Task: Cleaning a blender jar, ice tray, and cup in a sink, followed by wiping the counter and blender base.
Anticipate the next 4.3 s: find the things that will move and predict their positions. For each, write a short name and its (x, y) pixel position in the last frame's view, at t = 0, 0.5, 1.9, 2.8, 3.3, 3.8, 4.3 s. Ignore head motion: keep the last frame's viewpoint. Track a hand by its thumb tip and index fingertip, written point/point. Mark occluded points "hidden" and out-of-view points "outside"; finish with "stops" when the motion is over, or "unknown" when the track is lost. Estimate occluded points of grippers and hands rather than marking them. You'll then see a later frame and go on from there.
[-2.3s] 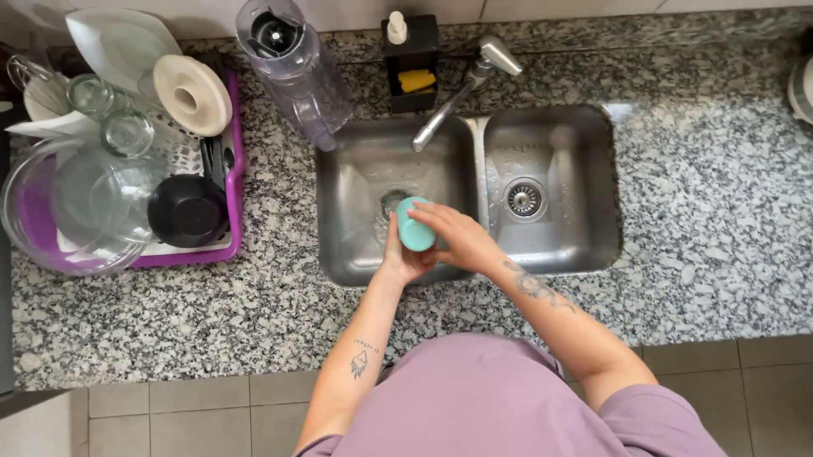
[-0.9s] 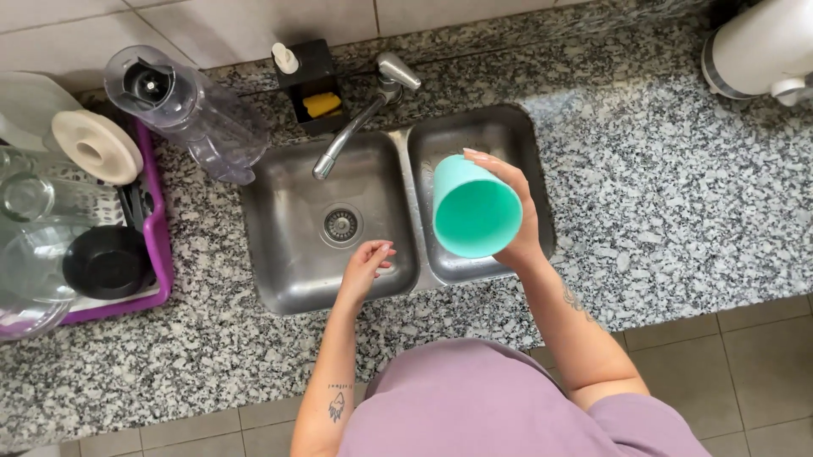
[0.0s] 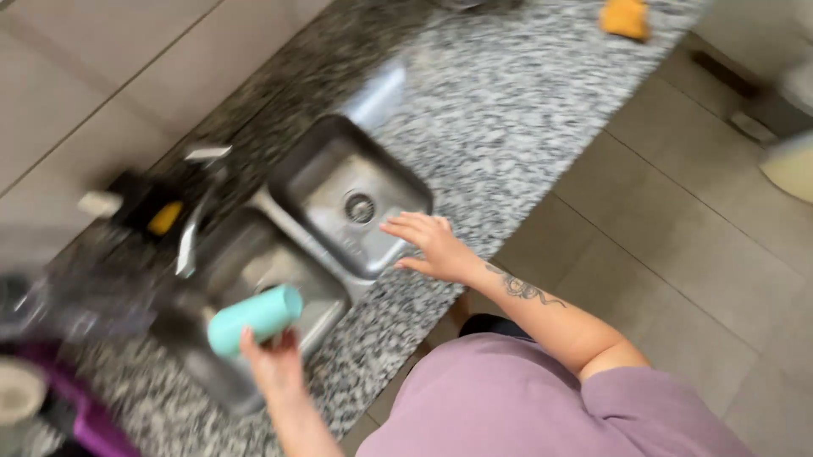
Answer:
teal plastic cup: (254, 320) (361, 198) outside (541, 19) (547, 28) (709, 24) outside
orange cloth: (624, 18) (624, 18) outside (485, 129) (407, 93) (403, 77) (403, 77)
left hand: (247, 322)/(249, 321) (385, 202)/(330, 197) (621, 12)/(605, 20) (466, 157)/(456, 151) (434, 92)/(411, 73) (608, 37)/(601, 10) outside
right hand: (396, 263)/(383, 224) (595, 171)/(607, 134) outside (545, 53)/(540, 14) (545, 54)/(544, 11) (705, 36)/outside outside

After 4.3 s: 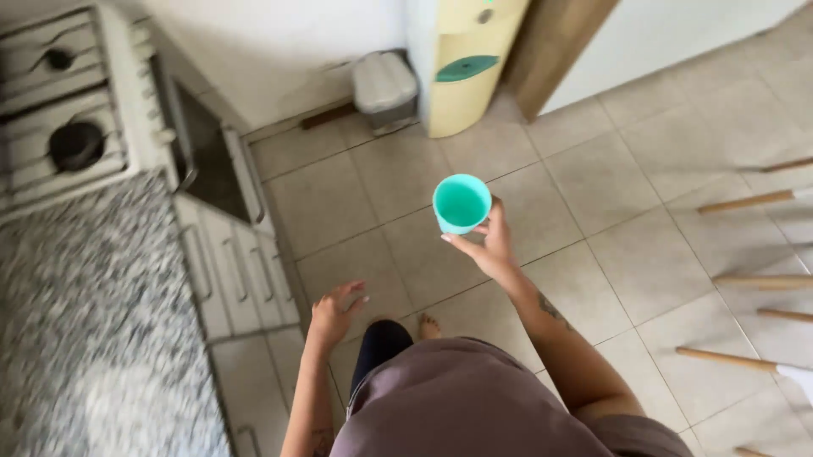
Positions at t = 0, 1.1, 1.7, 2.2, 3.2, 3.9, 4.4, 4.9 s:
teal plastic cup: (461, 206) outside outside hidden hidden hidden hidden hidden
left hand: (365, 300)/(362, 284) (386, 89)/(385, 95) (460, 84)/(462, 88) (556, 230)/(559, 234) outside outside outside outside
right hand: (444, 240)/(479, 197) outside (567, 207)/(583, 205) (407, 391)/(415, 397) outside outside outside outside

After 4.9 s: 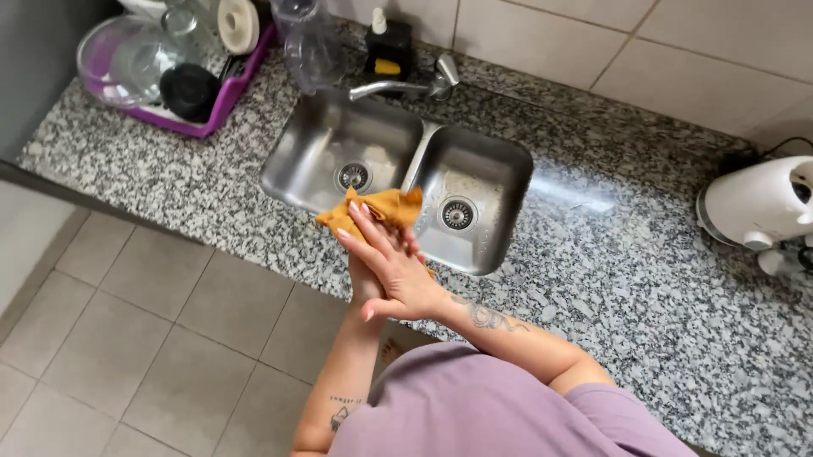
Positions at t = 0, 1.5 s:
orange cloth: (372, 213) (586, 238)
left hand: (358, 286)/(356, 225) (552, 257)/(549, 204)
right hand: (364, 318)/(341, 235) (613, 231)/(587, 206)

